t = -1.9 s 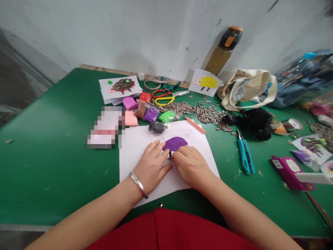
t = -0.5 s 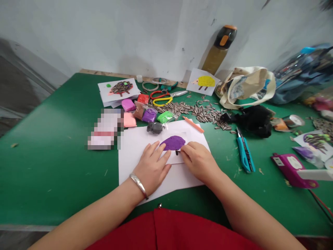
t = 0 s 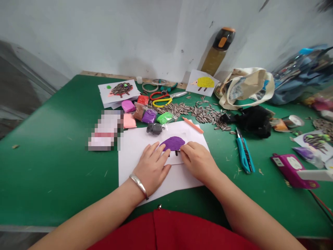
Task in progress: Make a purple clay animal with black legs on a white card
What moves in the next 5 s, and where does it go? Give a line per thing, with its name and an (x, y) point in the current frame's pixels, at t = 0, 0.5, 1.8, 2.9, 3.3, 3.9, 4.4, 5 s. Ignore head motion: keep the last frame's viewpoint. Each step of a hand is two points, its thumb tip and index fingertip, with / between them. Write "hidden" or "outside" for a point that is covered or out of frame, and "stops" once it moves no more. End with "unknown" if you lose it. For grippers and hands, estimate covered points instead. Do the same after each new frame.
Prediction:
right hand: (182, 151)/(182, 155) (181, 157)/(176, 159) (183, 162)/(177, 160) (186, 152)/(183, 154) (185, 153)/(183, 156) (184, 152)/(182, 155) (185, 151)/(183, 154) (183, 149)/(180, 152)

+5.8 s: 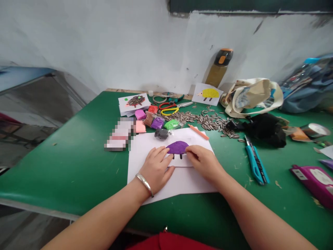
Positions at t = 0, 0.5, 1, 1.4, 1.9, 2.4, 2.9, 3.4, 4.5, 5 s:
right hand: (189, 153)/(185, 154) (188, 154)/(184, 154) (188, 153)/(184, 154) (188, 153)/(184, 154) (188, 155)/(183, 156) (189, 154)/(183, 156) (191, 155)/(185, 157) (190, 157)/(184, 159) (180, 157)/(175, 157) (181, 157)/(181, 162)

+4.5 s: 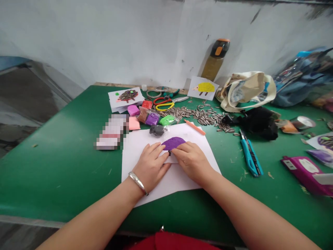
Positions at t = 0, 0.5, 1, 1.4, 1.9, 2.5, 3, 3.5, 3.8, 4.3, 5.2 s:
striped sunflower seed: hidden (172, 152) (171, 154) (172, 154) hidden hidden hidden (187, 148) (181, 150) stops
right hand: (177, 153)/(171, 153) (178, 154)/(178, 159) (174, 155)/(176, 160) (176, 154)/(177, 159) (181, 150)/(179, 153) (173, 151)/(175, 157) (175, 149)/(177, 156) (191, 146)/(191, 152) (185, 151)/(187, 157) (184, 152)/(187, 158) (187, 151)/(190, 157)

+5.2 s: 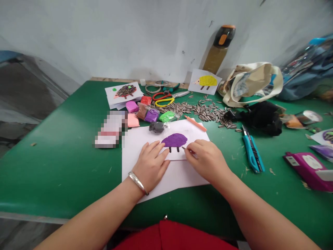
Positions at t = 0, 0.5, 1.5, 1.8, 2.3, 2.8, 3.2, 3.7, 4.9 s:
striped sunflower seed: (184, 149) (191, 140) hidden hidden hidden hidden hidden (191, 139) (191, 139)
right hand: (188, 149)/(190, 155) (197, 141)/(198, 148) (194, 145)/(186, 144) (194, 147)/(186, 146) (194, 146)/(185, 142) (190, 145)/(180, 139) (188, 151)/(180, 150) (188, 154)/(180, 149) (177, 155)/(169, 148)

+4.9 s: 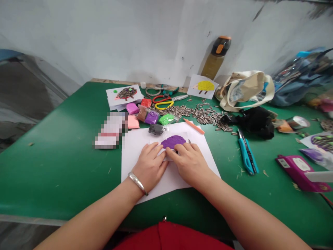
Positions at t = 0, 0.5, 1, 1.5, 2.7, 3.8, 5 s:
left hand: (166, 160)/(169, 153) (167, 160)/(169, 152) (167, 161)/(169, 152) (168, 161)/(170, 153) (165, 160)/(167, 153) (172, 162)/(172, 150) (172, 158)/(171, 149)
right hand: (176, 156)/(168, 150) (189, 154)/(181, 151) (188, 158)/(181, 155) (186, 159)/(176, 152) (189, 151)/(180, 146) (185, 157)/(176, 148) (185, 158)/(177, 153)

